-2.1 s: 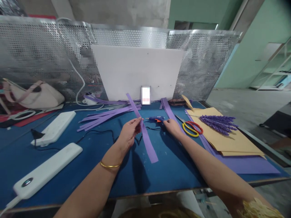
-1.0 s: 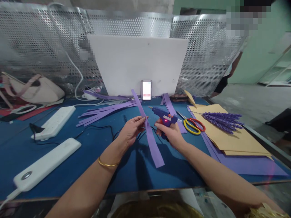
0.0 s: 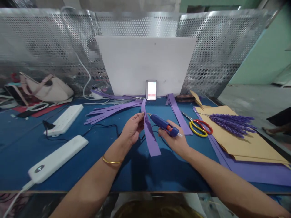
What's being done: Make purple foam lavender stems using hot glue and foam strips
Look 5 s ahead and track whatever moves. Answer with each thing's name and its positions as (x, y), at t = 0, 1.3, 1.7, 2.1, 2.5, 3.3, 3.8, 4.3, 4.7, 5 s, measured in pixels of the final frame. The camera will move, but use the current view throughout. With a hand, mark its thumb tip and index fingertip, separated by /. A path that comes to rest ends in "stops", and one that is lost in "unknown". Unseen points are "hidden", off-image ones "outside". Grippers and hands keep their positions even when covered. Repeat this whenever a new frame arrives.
purple foam strip: (146, 120) (145, 120) (145, 120) (145, 119) (144, 117) (142, 116) (141, 115) (139, 113) stops
left hand: (147, 113)/(145, 116) (147, 112)/(144, 117) (147, 112)/(144, 117) (147, 113)/(143, 117) (146, 112)/(143, 116) (143, 110)/(140, 114) (142, 109)/(139, 112) (140, 108)/(138, 111) stops
right hand: (158, 130)/(161, 132) (156, 131)/(164, 134) (156, 132)/(164, 134) (156, 132)/(164, 135) (156, 132)/(164, 135) (156, 132)/(165, 136) stops

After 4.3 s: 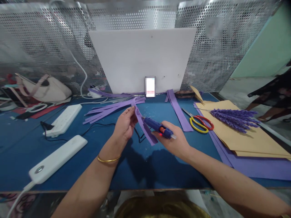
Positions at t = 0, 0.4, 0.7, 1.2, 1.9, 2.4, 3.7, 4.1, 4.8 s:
purple foam strip: (137, 111) (136, 110) (136, 109) (133, 108) (140, 109) (133, 107) (138, 122) (139, 125) (138, 128)
blue hot glue gun: (157, 127) (158, 127) (157, 127) (167, 115) (167, 114) (164, 114) stops
left hand: (137, 105)/(135, 109) (136, 104)/(134, 108) (136, 105)/(134, 108) (131, 102)/(130, 105) (139, 108)/(136, 107) (148, 114)/(146, 113) (151, 122)/(152, 122) (152, 124)/(152, 127) (154, 124)/(153, 126)
right hand: (153, 132)/(164, 135) (153, 132)/(164, 135) (153, 131)/(163, 135) (163, 113)/(162, 122) (167, 115)/(168, 116) (162, 123)/(169, 115) (161, 122)/(165, 124) (162, 121)/(167, 123) (160, 122)/(163, 123)

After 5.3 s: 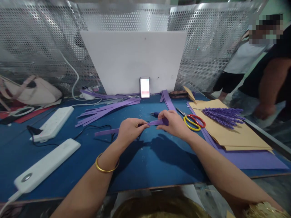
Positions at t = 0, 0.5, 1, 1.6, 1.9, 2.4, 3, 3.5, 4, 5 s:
purple foam strip: (133, 127) (134, 129) (134, 130) (134, 131) (132, 131) (132, 132) (132, 131) (131, 133) (133, 130) (134, 128)
left hand: (148, 125)/(149, 126) (150, 127)/(150, 127) (152, 129)/(153, 130) (151, 128)/(153, 130) (152, 128)/(152, 130) (152, 124)/(152, 128) (146, 119)/(147, 114) (144, 118)/(144, 123) (149, 124)/(148, 127) (150, 125)/(151, 126)
right hand: (156, 127)/(158, 120) (157, 126)/(162, 126) (156, 126)/(161, 128) (155, 128)/(161, 129) (155, 129)/(160, 130) (155, 129)/(160, 130) (156, 127)/(161, 128) (155, 128)/(160, 129) (158, 124)/(163, 126) (157, 125)/(161, 127)

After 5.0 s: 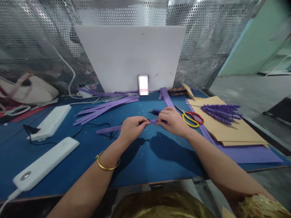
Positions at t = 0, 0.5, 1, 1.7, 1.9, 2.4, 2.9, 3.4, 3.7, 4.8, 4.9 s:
purple foam strip: (133, 125) (132, 126) (131, 127) (129, 128) (128, 130) (129, 130) (130, 129) (133, 126) stops

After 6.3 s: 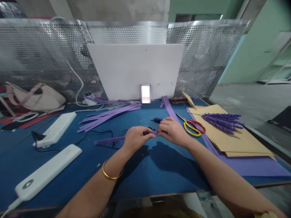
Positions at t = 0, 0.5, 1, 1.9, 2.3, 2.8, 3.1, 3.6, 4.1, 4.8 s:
purple foam strip: (133, 136) (133, 136) (133, 134) (137, 131) (143, 128) (146, 120) (146, 111) (143, 119) (140, 119) (137, 117)
left hand: (153, 133)/(153, 134) (153, 131)/(152, 135) (150, 129)/(150, 132) (148, 128)/(147, 132) (145, 128)/(145, 132) (138, 123)/(137, 126) (119, 111)/(119, 113) (148, 120)/(145, 124) (145, 120)/(142, 122) (140, 117)/(138, 118)
right hand: (156, 132)/(160, 134) (155, 133)/(159, 133) (157, 129)/(161, 131) (163, 123)/(167, 125) (169, 117)/(170, 120) (175, 112)/(177, 116) (179, 110)/(181, 114) (155, 127)/(158, 130) (150, 135)/(146, 127) (162, 124)/(168, 127)

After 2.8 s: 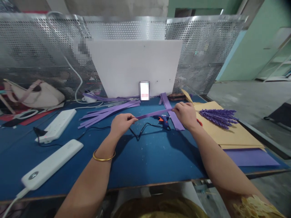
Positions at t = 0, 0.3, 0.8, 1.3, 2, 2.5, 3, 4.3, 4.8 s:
purple foam strip: (145, 116) (144, 107) (141, 115) (139, 115) (135, 113) stops
blue hot glue gun: (161, 119) (161, 119) (161, 119) (161, 119) (160, 118) (165, 107) (157, 120) (153, 125) (152, 125)
left hand: (137, 119)/(136, 122) (119, 108)/(118, 110) (146, 116)/(143, 120) (144, 116)/(140, 119) (139, 113)/(136, 114) (139, 112)/(137, 113) stops
right hand: (172, 108)/(175, 112) (177, 106)/(179, 110) (153, 122)/(156, 125) (149, 130)/(145, 122) (160, 120)/(166, 123) (162, 113)/(162, 113) (151, 125)/(154, 124) (150, 130)/(156, 130) (150, 130)/(156, 131)

